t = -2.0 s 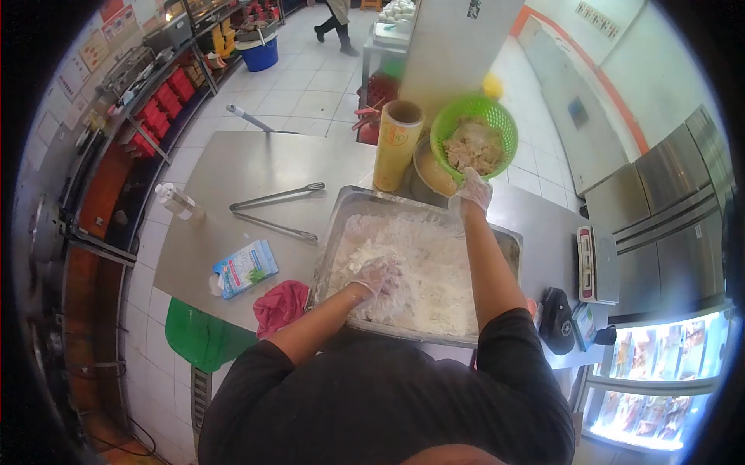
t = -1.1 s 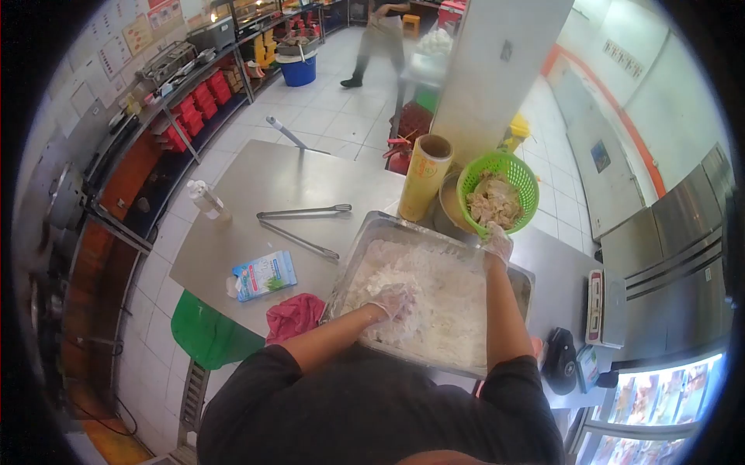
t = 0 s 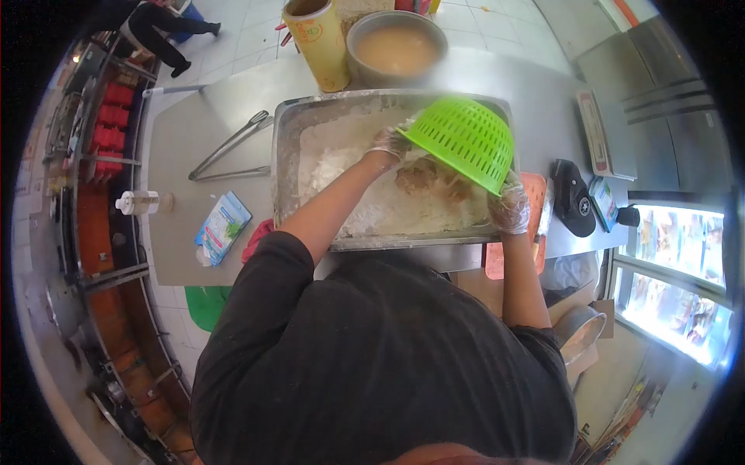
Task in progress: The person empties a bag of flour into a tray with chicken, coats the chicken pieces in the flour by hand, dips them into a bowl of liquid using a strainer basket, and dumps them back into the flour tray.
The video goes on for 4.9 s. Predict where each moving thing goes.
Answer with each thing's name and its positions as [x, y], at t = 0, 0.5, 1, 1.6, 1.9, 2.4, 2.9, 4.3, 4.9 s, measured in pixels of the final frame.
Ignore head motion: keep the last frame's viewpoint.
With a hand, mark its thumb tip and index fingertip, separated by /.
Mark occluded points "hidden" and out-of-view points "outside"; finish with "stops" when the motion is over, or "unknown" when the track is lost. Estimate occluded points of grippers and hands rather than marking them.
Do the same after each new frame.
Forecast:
green plastic strainer basket: [461, 142] [457, 101] [376, 37] [393, 42] stops
batch of wet battered chicken pieces: [433, 181] [415, 180] stops
flour-coated chicken piece: hidden hidden hidden hidden hidden [325, 159] [333, 147] [337, 140] [331, 162]
left hand: [417, 139]/[418, 134] [372, 134]/[379, 120] [339, 195]/[325, 176] [323, 198]/[319, 175] [327, 203]/[327, 179] [330, 175]/[324, 163] [337, 155]/[331, 135] [343, 152]/[340, 149] [336, 163]/[339, 163]
right hand: [490, 181]/[494, 166] [500, 138]/[504, 123] [408, 50]/[407, 50] [385, 87]/[380, 85] [346, 203]/[335, 169] [356, 225]/[353, 192] [352, 197]/[360, 173] [348, 156]/[349, 141] [361, 164]/[357, 152]

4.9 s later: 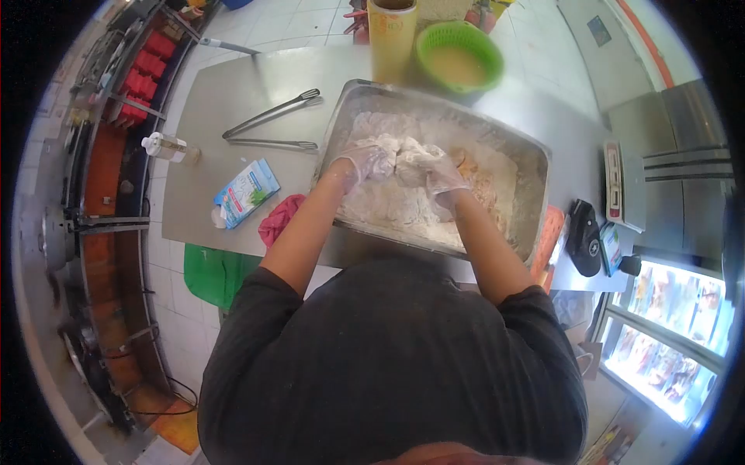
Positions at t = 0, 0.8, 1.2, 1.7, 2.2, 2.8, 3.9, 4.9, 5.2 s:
flour-coated chicken piece: [380, 151] [383, 133] [381, 134] [355, 131] [349, 131] [349, 129] [390, 131] [390, 115] [444, 59]
flour-coated chicken piece: [417, 157] [419, 141] [417, 142] [399, 162] [403, 146] [400, 163] [416, 145] [481, 67] hidden
left hand: [385, 153]/[386, 154] [395, 142]/[389, 137] [384, 150]/[381, 146] [364, 135]/[356, 130] [357, 130]/[354, 126] [358, 131]/[354, 123] [395, 144]/[389, 131] [399, 111]/[400, 110] [458, 65]/[449, 67]
right hand: [413, 158]/[411, 146] [417, 149]/[418, 132] [409, 152]/[416, 138] [396, 167]/[405, 155] [392, 138]/[394, 130] [410, 172]/[405, 159] [415, 144]/[427, 141] [472, 69]/[480, 56] [448, 160]/[449, 143]

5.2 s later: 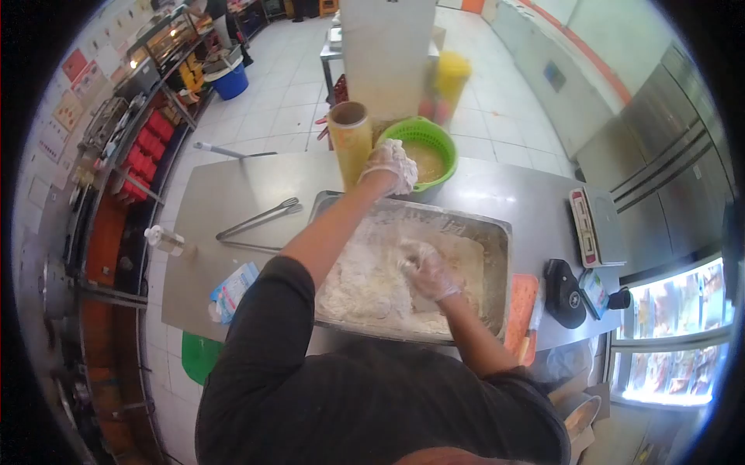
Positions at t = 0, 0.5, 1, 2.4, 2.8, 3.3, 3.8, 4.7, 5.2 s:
flour-coated chicken piece: [398, 163] [412, 146] hidden hidden hidden hidden hidden hidden hidden
flour-coated chicken piece: hidden hidden hidden hidden hidden hidden [360, 246] [359, 241] [339, 240]
flour-coated chicken piece: hidden hidden hidden hidden hidden hidden [390, 251] [379, 245] [377, 223]
left hand: [410, 167]/[403, 170] [416, 146]/[416, 136] [359, 251]/[358, 236] [358, 270]/[345, 255] [355, 266]/[345, 258] [350, 270]/[338, 266] [351, 255]/[347, 246] [365, 248]/[360, 239] [348, 248]/[355, 233]
right hand: [404, 261]/[405, 244] [423, 282]/[424, 266] [446, 160]/[453, 158] [365, 266]/[369, 246] [367, 265]/[367, 257] [366, 303]/[375, 292] [383, 265]/[396, 262] [378, 246]/[381, 234] [384, 218]/[380, 211]

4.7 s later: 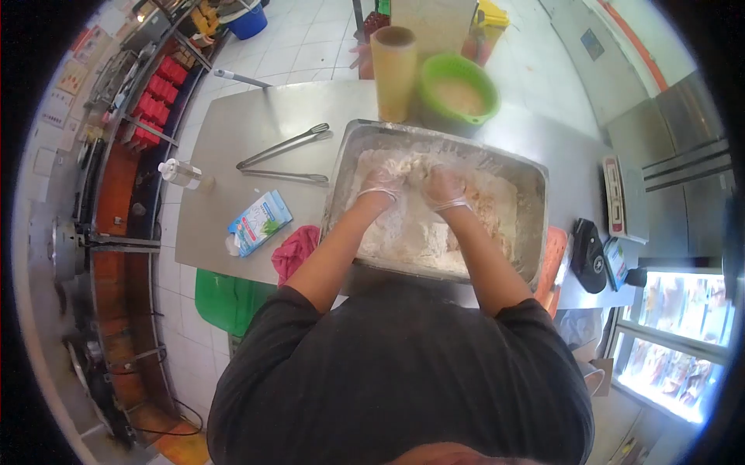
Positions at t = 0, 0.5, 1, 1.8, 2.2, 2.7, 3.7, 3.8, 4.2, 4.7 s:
flour-coated chicken piece: [396, 170] [376, 166] [376, 173] [434, 111] [469, 101] [465, 103] hidden hidden hidden hidden
flour-coated chicken piece: [424, 172] [425, 147] [447, 82] [444, 80] hidden hidden hidden hidden hidden hidden
left hand: [402, 176]/[397, 167] [386, 175]/[393, 160] [381, 183]/[384, 173] [439, 113]/[442, 101] [476, 101]/[474, 84] [435, 159]/[434, 155] [394, 200]/[386, 184] [394, 194]/[379, 181] [396, 190]/[380, 176] [380, 195]/[372, 190]
right hand: [421, 174]/[424, 162] [431, 144]/[427, 136] [450, 84]/[449, 73] [429, 203]/[430, 193] [450, 229]/[452, 217] [499, 115]/[505, 117] [494, 76]/[499, 66] [477, 87]/[480, 73] [397, 212]/[402, 199] [411, 246]/[417, 226]

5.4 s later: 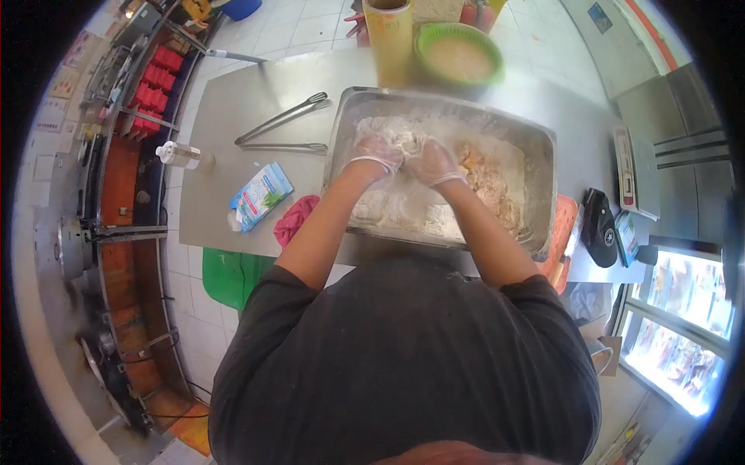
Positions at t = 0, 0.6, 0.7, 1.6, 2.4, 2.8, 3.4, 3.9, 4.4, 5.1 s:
flour-coated chicken piece: [393, 142] [377, 140] [391, 148] [396, 133] [371, 121] [469, 66] [472, 57] hidden hidden hidden
flour-coated chicken piece: [412, 144] [440, 134] [430, 150] [433, 125] [467, 44] hidden hidden hidden hidden hidden
left hand: [397, 166]/[389, 156] [395, 162]/[381, 159] [407, 160]/[393, 154] [418, 149]/[405, 147] [392, 132]/[382, 123] [474, 49]/[469, 46] [471, 64]/[464, 58] [477, 64]/[467, 57] [429, 96]/[431, 92] [371, 214]/[366, 205]
right hand: [401, 167]/[424, 154] [437, 154]/[441, 148] [420, 154]/[420, 148] [422, 134]/[421, 131] [475, 35]/[474, 24] [521, 170]/[521, 151] [559, 231]/[561, 217] [555, 209]/[556, 193] [516, 197]/[515, 180] [404, 203]/[401, 182]

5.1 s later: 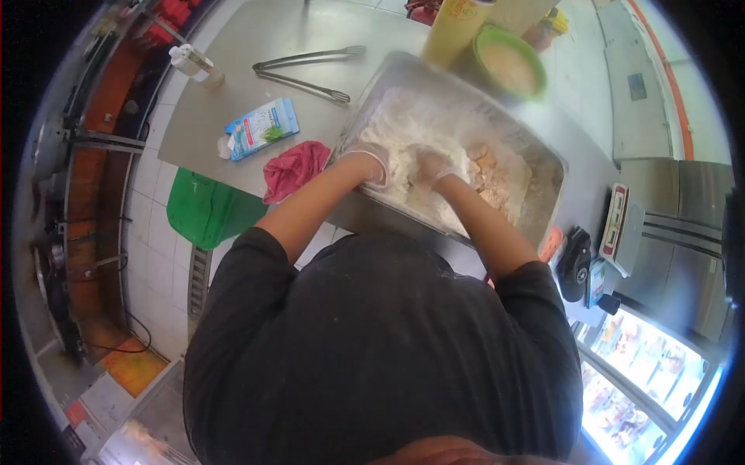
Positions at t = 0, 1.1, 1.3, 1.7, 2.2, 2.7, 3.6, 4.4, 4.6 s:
flour-coated chicken piece: hidden [398, 123] [405, 110] [420, 108] [425, 103] [411, 101] [397, 112] [535, 76] [531, 76]
flour-coated chicken piece: hidden hidden [449, 146] [450, 137] [465, 132] [493, 120] [515, 58] hidden hidden
left hand: [379, 178]/[374, 168] [403, 133]/[403, 122] [406, 118]/[408, 105] [418, 125]/[413, 119] [434, 115]/[426, 108] [413, 115]/[413, 109] [402, 121]/[405, 112] [543, 75]/[535, 58] [534, 80]/[533, 67]
right hand: [411, 178]/[414, 157] [434, 170]/[436, 163] [452, 148]/[461, 148] [461, 137]/[462, 136] [476, 136]/[479, 135] [495, 119]/[496, 115] [534, 51]/[539, 46] [515, 244]/[526, 233] [513, 245]/[522, 234]

